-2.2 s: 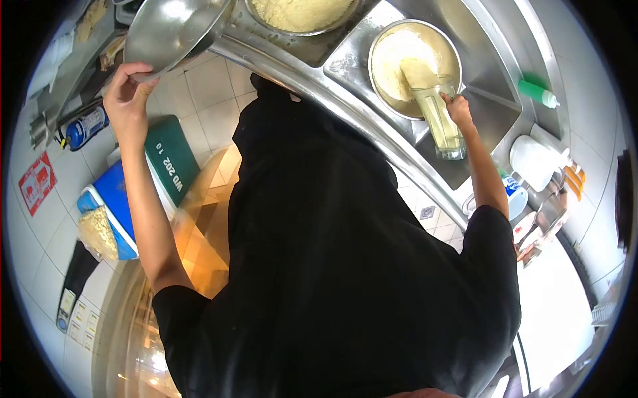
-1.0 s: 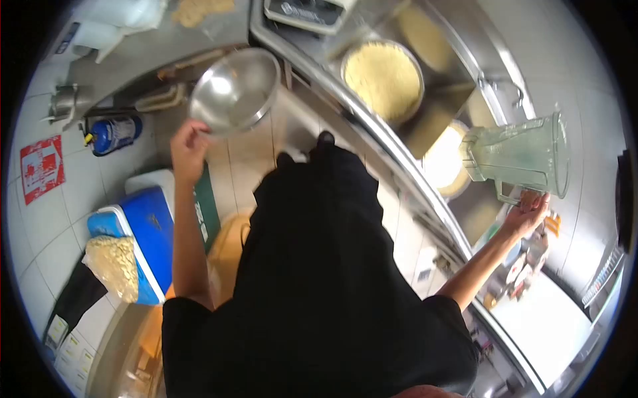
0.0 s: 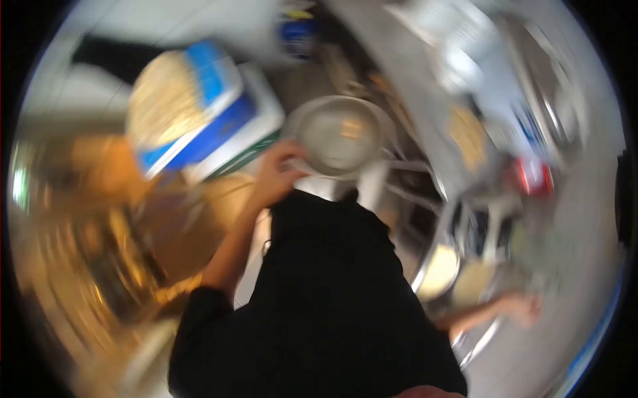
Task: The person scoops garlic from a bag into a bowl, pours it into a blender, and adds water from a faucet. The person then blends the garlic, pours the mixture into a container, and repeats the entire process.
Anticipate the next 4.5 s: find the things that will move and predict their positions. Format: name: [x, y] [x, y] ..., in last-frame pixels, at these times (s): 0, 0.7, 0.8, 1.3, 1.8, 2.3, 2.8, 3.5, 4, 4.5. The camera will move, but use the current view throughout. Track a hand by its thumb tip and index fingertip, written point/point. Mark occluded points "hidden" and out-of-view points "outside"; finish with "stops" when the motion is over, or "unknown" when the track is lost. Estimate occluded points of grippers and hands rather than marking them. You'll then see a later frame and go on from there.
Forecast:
stainless steel bowl: [339, 137] [127, 91] [121, 112] [138, 113] [110, 129] [132, 92] [164, 84] [167, 90] [163, 105] [153, 109]
clear plastic bag of peeled garlic: [165, 101] [165, 101] [165, 101] [158, 100] [161, 96] [157, 93] [175, 102] [182, 112] [172, 108] [182, 109]
left hand: [306, 170]/[301, 155] [106, 139]/[101, 118] [104, 141]/[107, 127] [125, 136]/[117, 124] [110, 155]/[90, 148] [136, 105]/[118, 90] [164, 97]/[139, 93] [171, 104]/[141, 112] [170, 112]/[164, 110] [158, 127]/[152, 126]
right hand: [533, 285]/[537, 293] [159, 55]/[161, 45] [137, 79]/[137, 70] [126, 68]/[128, 63] [155, 80]/[139, 80] [170, 76]/[167, 79] [172, 61]/[175, 48] [175, 57]/[171, 58] [160, 69]/[154, 63] [198, 60]/[201, 55]

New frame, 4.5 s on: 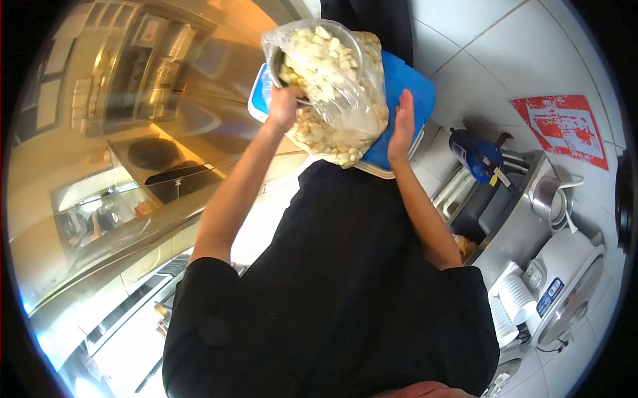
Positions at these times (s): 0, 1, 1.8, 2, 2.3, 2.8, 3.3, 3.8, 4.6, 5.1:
stainless steel bowl: [316, 63] [326, 79] [324, 79] [321, 79] [321, 73] [320, 85] [288, 97] [272, 88] [300, 145] [243, 392]
clear plastic bag of peeled garlic: [337, 104] [321, 97] [314, 97] [315, 97] [316, 91] [331, 98] [338, 114] outside stops
left hand: [301, 93]/[296, 72] [307, 95]/[303, 68] [314, 85]/[325, 81] [310, 89]/[325, 83] [321, 108]/[316, 83] [307, 111]/[310, 91] [278, 125]/[288, 108] [251, 119]/[269, 104] [260, 125]/[295, 132] [199, 358]/[251, 368]
right hand: [403, 109]/[409, 92] [337, 82]/[363, 60] [335, 66]/[332, 47] [373, 79]/[385, 56] [320, 71]/[333, 44] [368, 63]/[366, 59] [308, 94]/[284, 63] [365, 111]/[358, 84] [257, 197]/[306, 184] [178, 318]/[201, 320]

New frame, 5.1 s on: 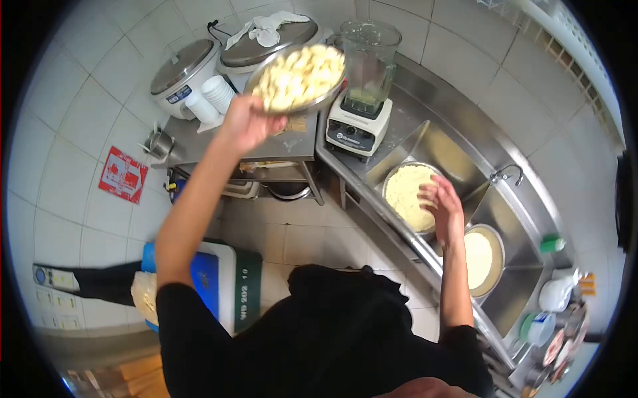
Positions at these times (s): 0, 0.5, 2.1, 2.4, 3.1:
stainless steel bowl: [297, 81] [398, 21] [378, 9] [423, 47] hidden
left hand: [261, 99]/[280, 92] [370, 16]/[382, 21] [347, 4]/[361, 5] [329, 8]/[338, 5] [297, 93]/[302, 94]
right hand: [440, 186]/[433, 174] [438, 22]/[428, 26] [400, 2]/outside [438, 53]/[442, 57] [405, 50]/[394, 57]

